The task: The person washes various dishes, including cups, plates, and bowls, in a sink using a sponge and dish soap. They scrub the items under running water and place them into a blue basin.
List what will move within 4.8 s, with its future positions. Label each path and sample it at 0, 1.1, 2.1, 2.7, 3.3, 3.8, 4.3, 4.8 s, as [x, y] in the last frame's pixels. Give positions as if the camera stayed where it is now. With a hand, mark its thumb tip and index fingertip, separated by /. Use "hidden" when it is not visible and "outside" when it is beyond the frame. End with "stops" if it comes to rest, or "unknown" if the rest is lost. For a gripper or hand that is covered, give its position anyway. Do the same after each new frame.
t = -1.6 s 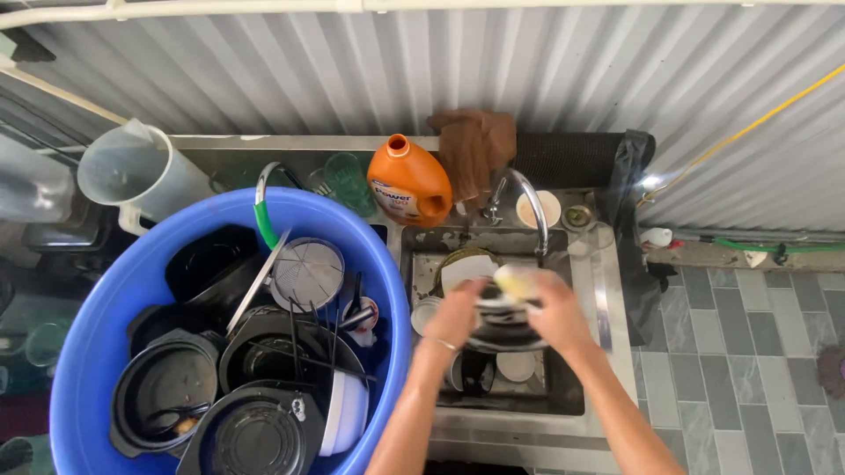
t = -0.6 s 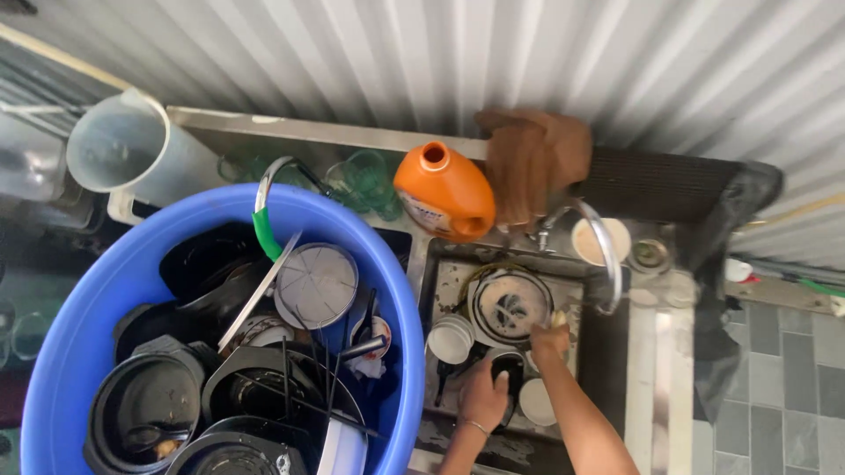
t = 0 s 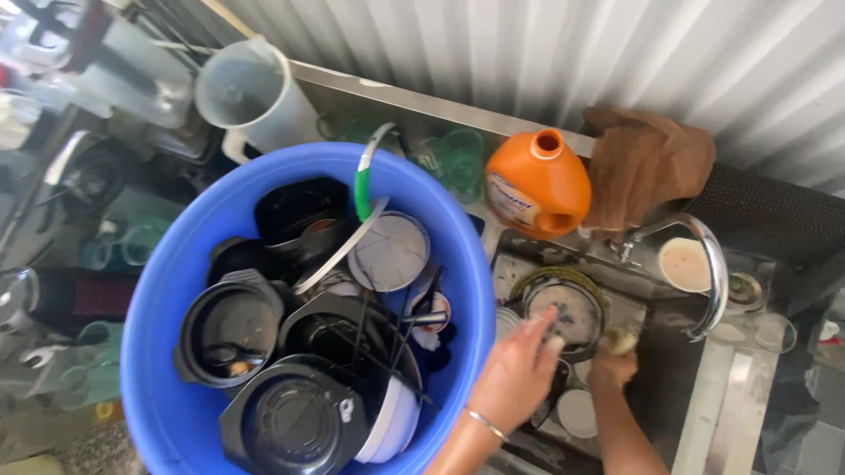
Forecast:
yellow sponge: [618, 342] [558, 293] [568, 348] [576, 344] [567, 336] [634, 359] [595, 357] [646, 402]
black bowl with handles: [293, 418] [308, 403] [576, 332] [571, 357] [580, 379] [588, 370] [571, 332] [582, 389]
left hand: [556, 345]/[552, 312] [317, 345]/[313, 329] [549, 371]/[550, 309] [558, 390]/[541, 325] [552, 403]/[549, 337] [560, 399]/[551, 330] [541, 362]/[523, 304] [533, 352]/[550, 318]
right hand: [602, 340]/[617, 344] [547, 300]/[557, 282] [582, 367]/[570, 349] [601, 365]/[581, 345] [587, 367]/[604, 331] [636, 392]/[617, 360] [610, 386]/[613, 355] [641, 384]/[630, 344]

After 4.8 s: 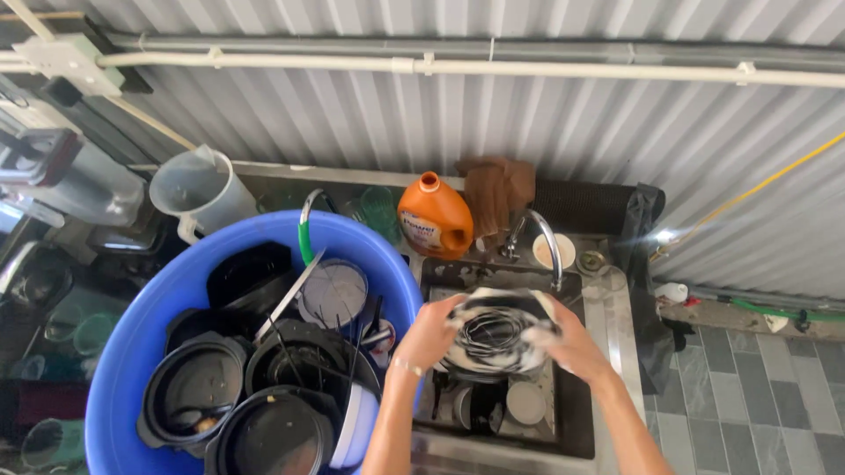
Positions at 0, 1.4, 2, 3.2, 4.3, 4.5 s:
yellow sponge: [539, 330] [597, 312] [549, 351] [492, 311] [531, 348] [516, 339]
black bowl with handles: [496, 334] [535, 313] [509, 365] [464, 334] stops
black bowl with handles: [271, 438] [271, 438] [271, 438] outside [486, 351] [525, 373]
left hand: [459, 321]/[464, 294] [495, 322]/[491, 304] [483, 350]/[473, 327] [284, 427]/[292, 418] [450, 339]/[438, 316] [485, 353]/[472, 335]
right hand: [530, 316]/[520, 297] [564, 320]/[564, 298] [528, 372]/[531, 348] [490, 321]/[500, 305] [542, 374]/[555, 352] [519, 354]/[514, 338]

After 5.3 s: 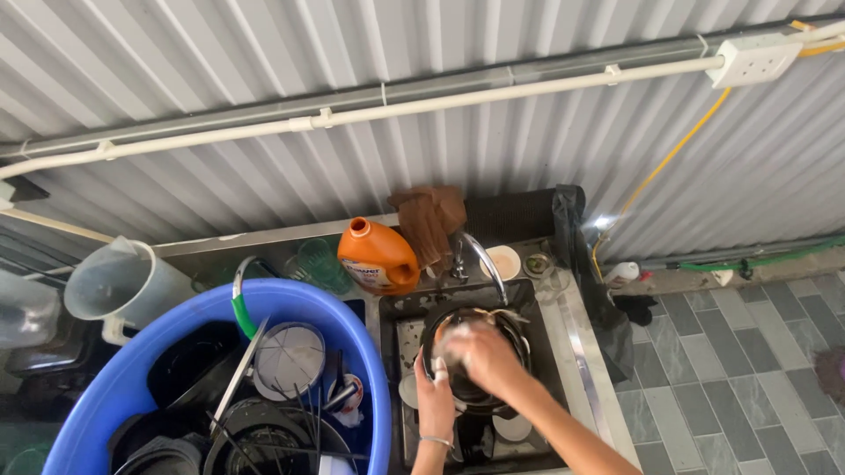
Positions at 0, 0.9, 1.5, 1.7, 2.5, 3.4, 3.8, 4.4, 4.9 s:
yellow sponge: [456, 343] [444, 337] [435, 372] [446, 385] [460, 387] [488, 319] [520, 370] [521, 365] [476, 337]
black bowl with handles: [478, 356] [469, 360] [469, 359] [472, 371] [450, 351] [472, 371] [456, 373] [460, 381] [484, 393]
left hand: [438, 359]/[420, 348] [456, 396]/[428, 355] [438, 390]/[421, 333] [434, 360]/[429, 334] [424, 352]/[411, 335] [450, 365]/[433, 336] [443, 374]/[424, 340] [445, 380]/[423, 350] [471, 400]/[449, 348]
right hand: [467, 354]/[438, 351] [453, 353]/[445, 334] [448, 387]/[432, 363] [448, 399]/[434, 379] [471, 411]/[454, 389] [499, 341]/[485, 331] [540, 395]/[510, 372] [547, 377]/[515, 364] [493, 357]/[478, 343]

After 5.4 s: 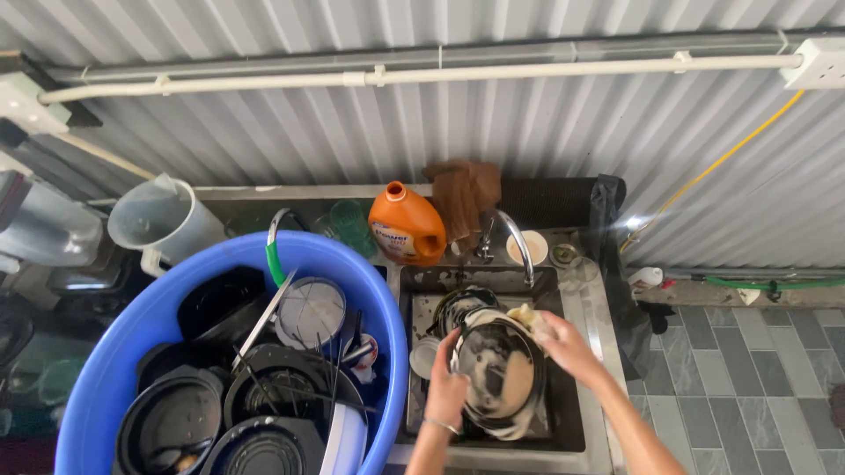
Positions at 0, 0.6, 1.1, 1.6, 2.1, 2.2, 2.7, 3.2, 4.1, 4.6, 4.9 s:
yellow sponge: [527, 321] [534, 301] [531, 343] [532, 349] [512, 322] [511, 323] [537, 301] [531, 247] [547, 282] [521, 308] [494, 315]
black bowl with handles: [498, 373] [505, 332] [521, 382] [487, 318] [473, 316] stops
black bowl with handles: [261, 453] [261, 453] [261, 453] [261, 453] [261, 453] [261, 453] [261, 453] [261, 453] [271, 474] [286, 424] [296, 378]
left hand: [465, 377]/[460, 329] [473, 343]/[473, 307] [495, 366]/[507, 342] [471, 344]/[463, 325] [396, 335]/[391, 320] [397, 333]/[393, 319] [424, 334]/[417, 315] [423, 314]/[417, 295] [315, 413]/[319, 403] [303, 382]/[294, 371] [309, 338]/[304, 329]
right hand: [539, 335]/[538, 312] [545, 330]/[545, 301] [533, 360]/[531, 343] [513, 344]/[539, 348] [497, 318]/[522, 321] [495, 316]/[517, 324] [544, 303]/[550, 299] [534, 263]/[535, 247] [555, 284]/[563, 275] [535, 312]/[532, 300] [510, 321]/[498, 303]

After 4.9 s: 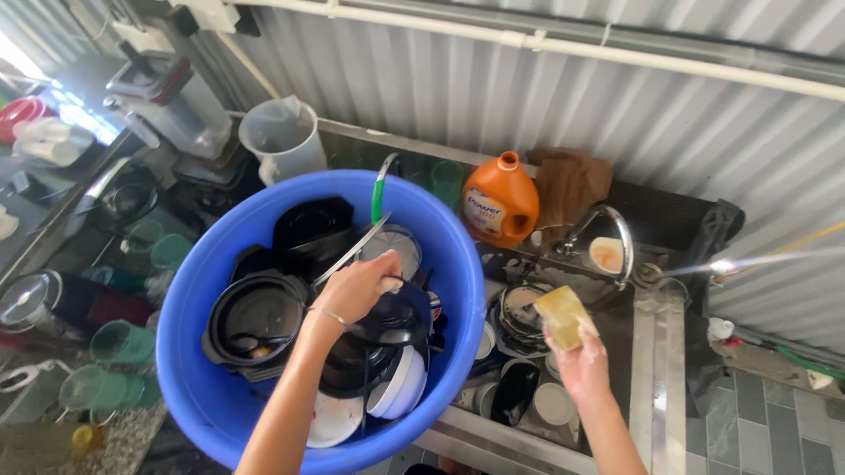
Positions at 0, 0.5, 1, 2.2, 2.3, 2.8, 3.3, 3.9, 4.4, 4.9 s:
yellow sponge: [564, 317] [590, 324] [630, 346] [544, 356] [550, 338] [531, 328] [539, 337] [583, 324] [574, 322] [598, 325]
black bowl with handles: [385, 314] [536, 304] [564, 358] [538, 329] [544, 334] [567, 344] [562, 332] [557, 333] [572, 369] [588, 328]
left hand: [396, 283]/[392, 274] [510, 247]/[503, 244] [522, 351]/[525, 333] [508, 353]/[506, 344] [519, 360]/[522, 335] [541, 366]/[533, 338] [521, 353]/[518, 329] [515, 353]/[510, 332] [525, 365]/[534, 345] [531, 340]/[537, 320]
right hand: [582, 327]/[570, 307] [592, 334]/[583, 314] [628, 365]/[642, 357] [550, 370]/[540, 349] [548, 361]/[540, 339] [530, 344]/[535, 321] [541, 345]/[542, 327] [575, 347]/[579, 325] [573, 331]/[584, 307] [574, 330]/[588, 313]

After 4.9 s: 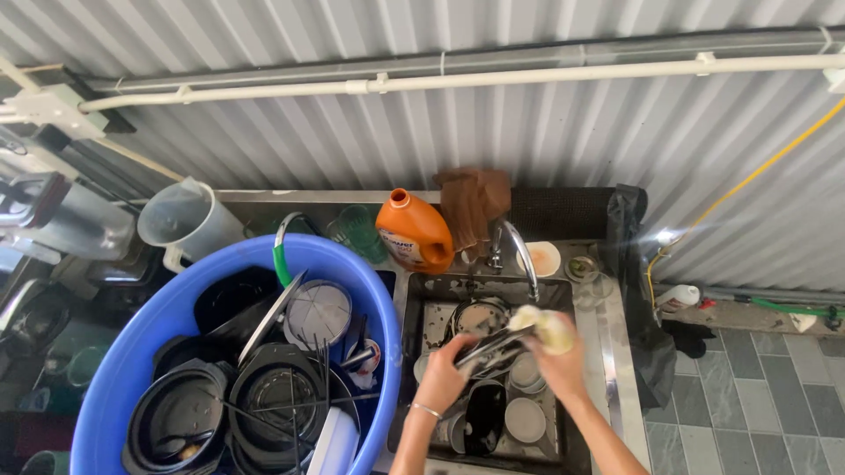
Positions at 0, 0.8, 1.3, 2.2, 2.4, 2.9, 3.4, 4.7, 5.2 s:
yellow sponge: [541, 327] [523, 354] [527, 355] [547, 359] [539, 355] [518, 340] [534, 342] [393, 356] [398, 359]
black bowl with handles: [499, 348] [492, 368] [494, 372] [490, 373] [486, 378] [461, 324] [473, 317] stops
black bowl with handles: [280, 402] [280, 402] [280, 402] [280, 402] [280, 402] [280, 402] [280, 402] [266, 376] [280, 327]
left hand: [474, 360]/[476, 337] [475, 363]/[477, 349] [466, 360]/[448, 346] [461, 364]/[453, 343] [458, 358]/[453, 329] [442, 359]/[438, 341] [432, 337]/[429, 320] [255, 359]/[257, 332] [242, 335]/[224, 322]
right hand: [519, 337]/[529, 317] [513, 372]/[512, 353] [519, 362]/[523, 338] [525, 367]/[529, 345] [520, 370]/[519, 357] [504, 333]/[504, 337] [525, 348]/[542, 353] [388, 363]/[400, 348] [400, 383]/[422, 357]

